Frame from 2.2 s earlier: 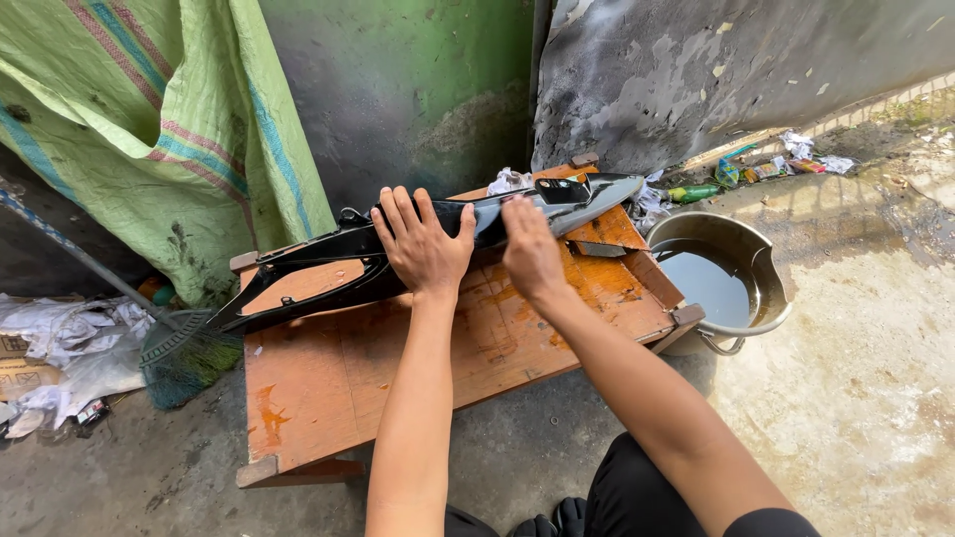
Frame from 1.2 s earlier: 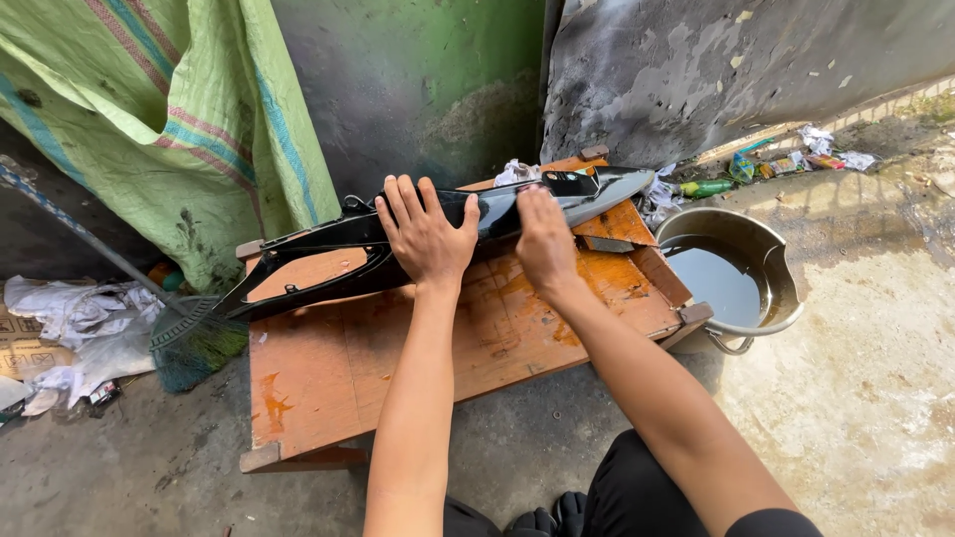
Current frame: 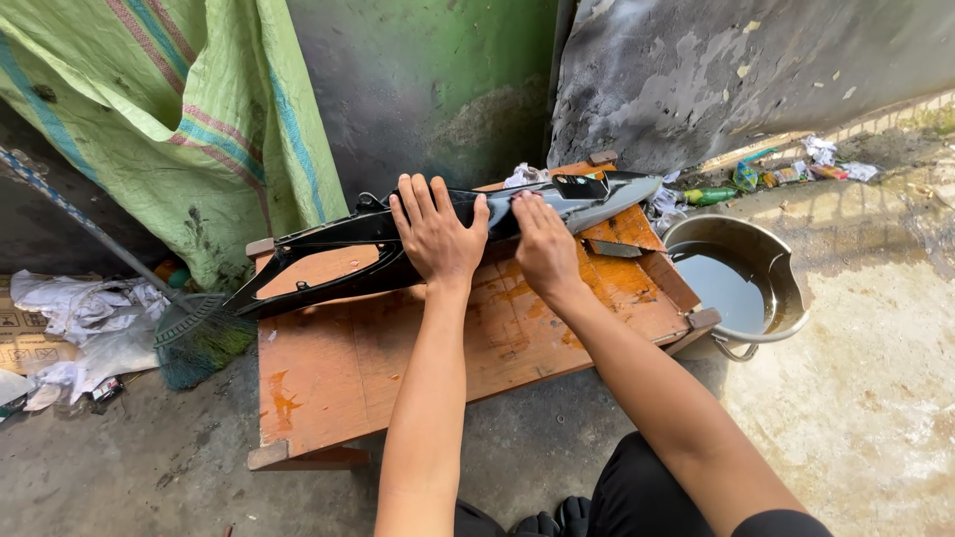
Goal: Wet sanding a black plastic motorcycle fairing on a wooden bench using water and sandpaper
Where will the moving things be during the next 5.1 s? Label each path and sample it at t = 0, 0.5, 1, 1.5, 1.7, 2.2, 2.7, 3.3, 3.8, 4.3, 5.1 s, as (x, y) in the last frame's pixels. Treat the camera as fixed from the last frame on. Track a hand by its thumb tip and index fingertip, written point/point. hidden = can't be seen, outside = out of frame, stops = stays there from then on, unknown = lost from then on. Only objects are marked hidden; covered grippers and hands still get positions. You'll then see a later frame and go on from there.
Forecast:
small piece of sandpaper: (527, 200) (542, 198) (545, 197) (547, 200) (563, 196) (564, 198) (572, 196) (555, 195) (548, 194) (538, 197) (565, 191)
right hand: (538, 230)/(517, 198) (548, 224)/(531, 193) (552, 223)/(537, 192) (555, 224)/(539, 192) (560, 225)/(548, 191) (562, 224)/(549, 192) (567, 220)/(559, 190) (552, 224)/(540, 193) (547, 224)/(535, 192) (539, 227)/(523, 195) (559, 222)/(548, 189)

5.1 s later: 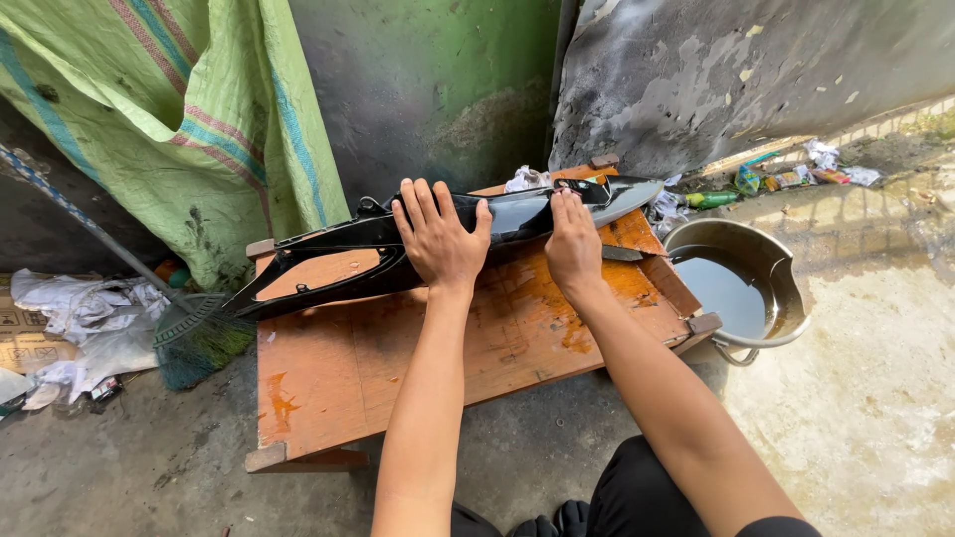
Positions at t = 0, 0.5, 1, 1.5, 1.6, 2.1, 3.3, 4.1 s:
small piece of sandpaper: (566, 195) (562, 198) (560, 201) (561, 203) (527, 208) (525, 207) (553, 202) (528, 206)
right hand: (560, 226)/(549, 193) (560, 228)/(547, 194) (555, 223)/(545, 192) (557, 231)/(545, 197) (535, 237)/(522, 202) (537, 237)/(518, 201) (554, 226)/(541, 195) (537, 235)/(520, 202)

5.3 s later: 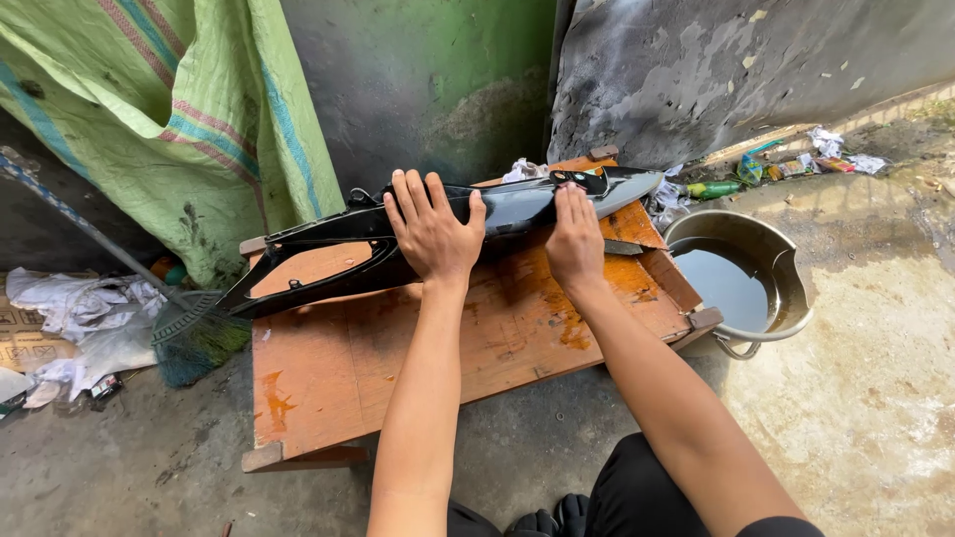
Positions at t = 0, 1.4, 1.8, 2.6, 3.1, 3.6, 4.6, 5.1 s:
small piece of sandpaper: (570, 191) (546, 203) (522, 215) (567, 199) stops
right hand: (565, 225)/(552, 188) (537, 237)/(537, 198) (516, 248)/(515, 210) (524, 232)/(555, 194) stops

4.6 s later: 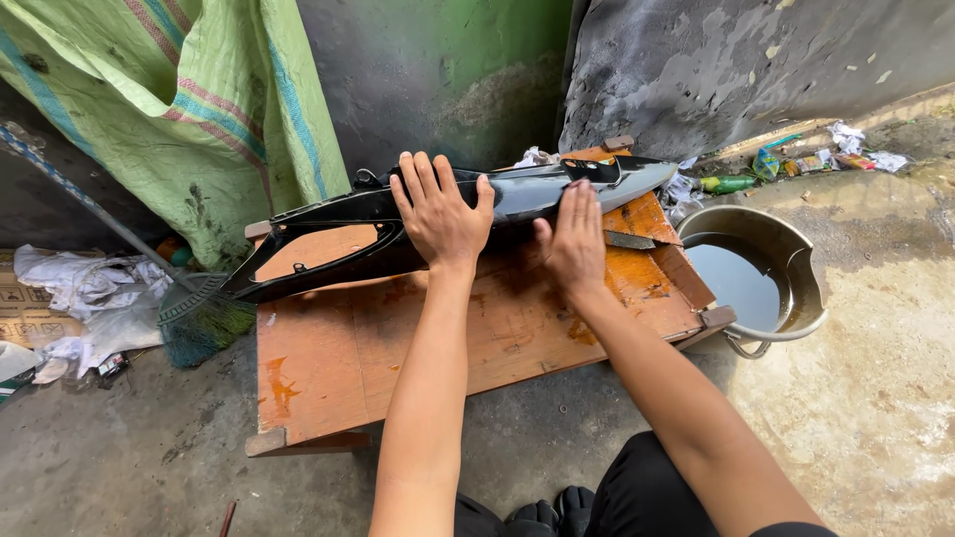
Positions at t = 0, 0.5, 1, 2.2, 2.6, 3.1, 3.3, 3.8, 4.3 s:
small piece of sandpaper: (579, 189) (582, 185) (572, 184) (543, 197) (558, 191) (571, 192) (547, 193) (538, 197) (530, 202)
right hand: (532, 220)/(565, 182) (536, 216)/(567, 181) (528, 217)/(560, 179) (512, 230)/(536, 190) (514, 225)/(543, 186) (525, 220)/(556, 184) (513, 229)/(537, 189) (508, 237)/(526, 195) (502, 242)/(520, 200)

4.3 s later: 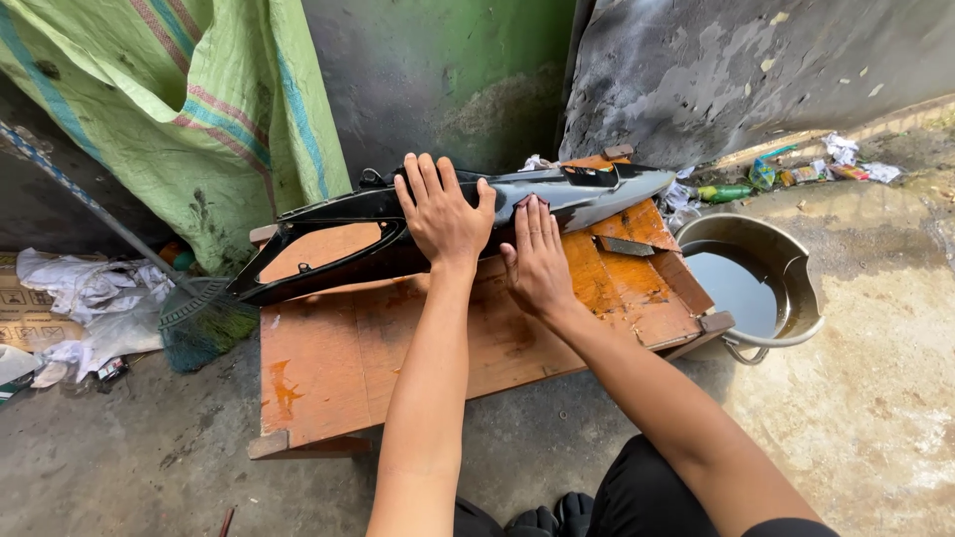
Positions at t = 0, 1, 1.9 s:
small piece of sandpaper: (530, 204) (559, 195) (588, 185)
right hand: (502, 244)/(520, 203) (515, 234)/(545, 194) (547, 212)/(574, 180)

